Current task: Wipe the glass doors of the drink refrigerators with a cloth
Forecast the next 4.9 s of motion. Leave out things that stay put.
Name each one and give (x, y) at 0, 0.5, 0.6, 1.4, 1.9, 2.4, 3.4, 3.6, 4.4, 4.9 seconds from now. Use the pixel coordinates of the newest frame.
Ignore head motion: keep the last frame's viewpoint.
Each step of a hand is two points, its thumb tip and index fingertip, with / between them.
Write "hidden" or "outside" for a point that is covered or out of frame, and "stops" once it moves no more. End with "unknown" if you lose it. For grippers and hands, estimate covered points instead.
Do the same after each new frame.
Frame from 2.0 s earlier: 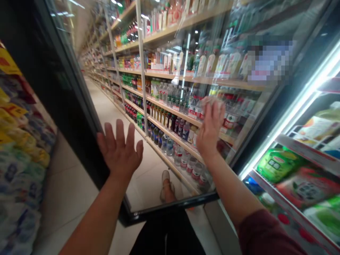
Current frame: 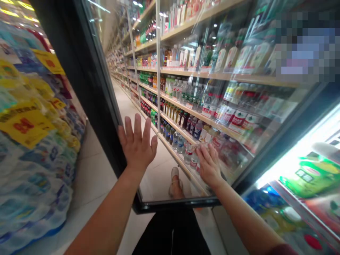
small pale cloth: (203, 149) (178, 139) (207, 110) (222, 154) (245, 141) (180, 143) (231, 139) (264, 137) (224, 119) (209, 120)
right hand: (205, 156)/(201, 146) (185, 150)/(171, 139) (204, 131)/(204, 113) (222, 163)/(218, 153) (236, 150)/(243, 137) (187, 153)/(175, 145) (230, 151)/(226, 140) (249, 150)/(261, 138) (217, 138)/(220, 122) (209, 139)/(209, 124)

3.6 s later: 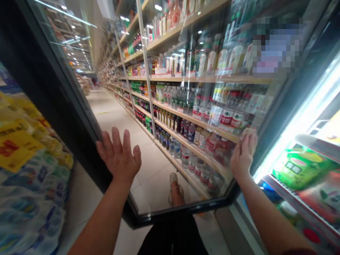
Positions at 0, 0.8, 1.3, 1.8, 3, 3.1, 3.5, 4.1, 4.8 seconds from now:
small pale cloth: (249, 135) (204, 122) (189, 124) (240, 119) (177, 121) (152, 153) (201, 139) (211, 147) (184, 112)
right hand: (237, 148)/(246, 136) (201, 141)/(199, 125) (193, 143)/(188, 128) (229, 137)/(239, 122) (178, 140)/(172, 123) (164, 162)/(151, 153) (200, 154)/(199, 141) (210, 155)/(210, 144) (184, 134)/(180, 115)

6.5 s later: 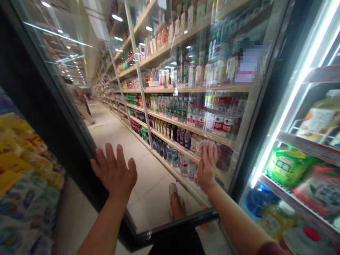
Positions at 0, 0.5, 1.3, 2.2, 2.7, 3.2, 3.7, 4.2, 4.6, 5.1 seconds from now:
small pale cloth: (206, 145) (178, 147) (212, 128) (208, 163) (163, 162) (158, 169) (118, 164) (124, 179) (147, 186) (152, 169)
left hand: (132, 160)/(119, 146) (134, 160)/(120, 148) (134, 161)/(120, 148) (135, 161)/(123, 147) (138, 174)/(129, 162) (168, 182)/(167, 170) (139, 175)/(126, 161) (142, 186)/(131, 174) (162, 191)/(160, 178) (168, 177)/(166, 163)
right hand: (204, 160)/(206, 148) (179, 163)/(172, 150) (207, 145)/(209, 130) (204, 173)/(205, 162) (162, 182)/(159, 165) (197, 161)/(203, 147) (197, 159)/(202, 144) (196, 159)/(202, 145) (197, 160)/(203, 145) (196, 159)/(200, 145)

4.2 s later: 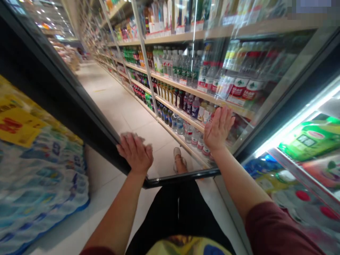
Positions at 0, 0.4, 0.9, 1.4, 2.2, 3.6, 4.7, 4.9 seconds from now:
small pale cloth: (130, 140) (153, 147) (158, 132) (182, 139) (134, 31) (111, 104) (197, 113) (195, 121)
left hand: (149, 147)/(136, 136) (169, 153)/(167, 142) (175, 141)/(173, 127) (194, 147)/(203, 135) (169, 84)/(158, 36) (141, 124)/(120, 103) (204, 145)/(194, 111) (191, 147)/(182, 112)
right hand: (208, 126)/(219, 110) (208, 126)/(220, 110) (207, 126)/(215, 110) (206, 126)/(214, 110) (206, 126)/(210, 112) (207, 127)/(214, 113) (203, 131)/(215, 115) (186, 140)/(194, 126)

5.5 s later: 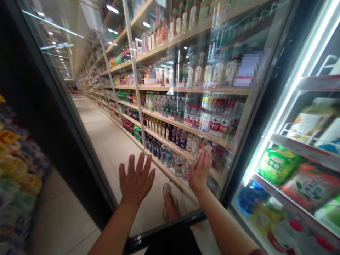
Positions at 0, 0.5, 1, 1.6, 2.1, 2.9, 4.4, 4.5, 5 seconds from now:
small pale cloth: (201, 154) (227, 161) (197, 153) (166, 132) (178, 145) (226, 159) (164, 158) (165, 158) (189, 150)
right hand: (192, 163)/(203, 152) (223, 161)/(237, 153) (192, 159)/(204, 146) (159, 149)/(167, 130) (172, 161)/(179, 145) (220, 162)/(234, 153) (164, 174)/(156, 160) (167, 174)/(157, 162) (185, 168)/(186, 152)

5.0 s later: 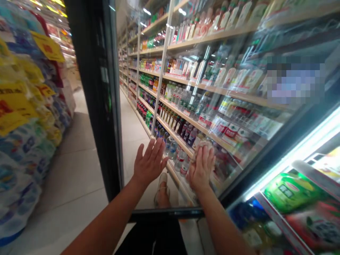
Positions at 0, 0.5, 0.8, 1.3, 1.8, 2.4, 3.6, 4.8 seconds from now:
small pale cloth: (204, 147) (240, 155) (250, 156) (227, 136) (197, 136) (180, 144) (260, 149) (169, 136)
left hand: (167, 156)/(164, 143) (166, 155)/(165, 143) (166, 155)/(165, 143) (167, 155)/(164, 143) (167, 157)/(164, 143) (166, 157)/(164, 144) (165, 155)/(165, 144) (163, 173)/(162, 149)
right hand: (194, 163)/(201, 148) (233, 162)/(248, 150) (243, 161)/(259, 152) (217, 150)/(230, 134) (190, 152)/(196, 135) (177, 159)/(174, 144) (248, 155)/(267, 145) (167, 154)/(170, 137)

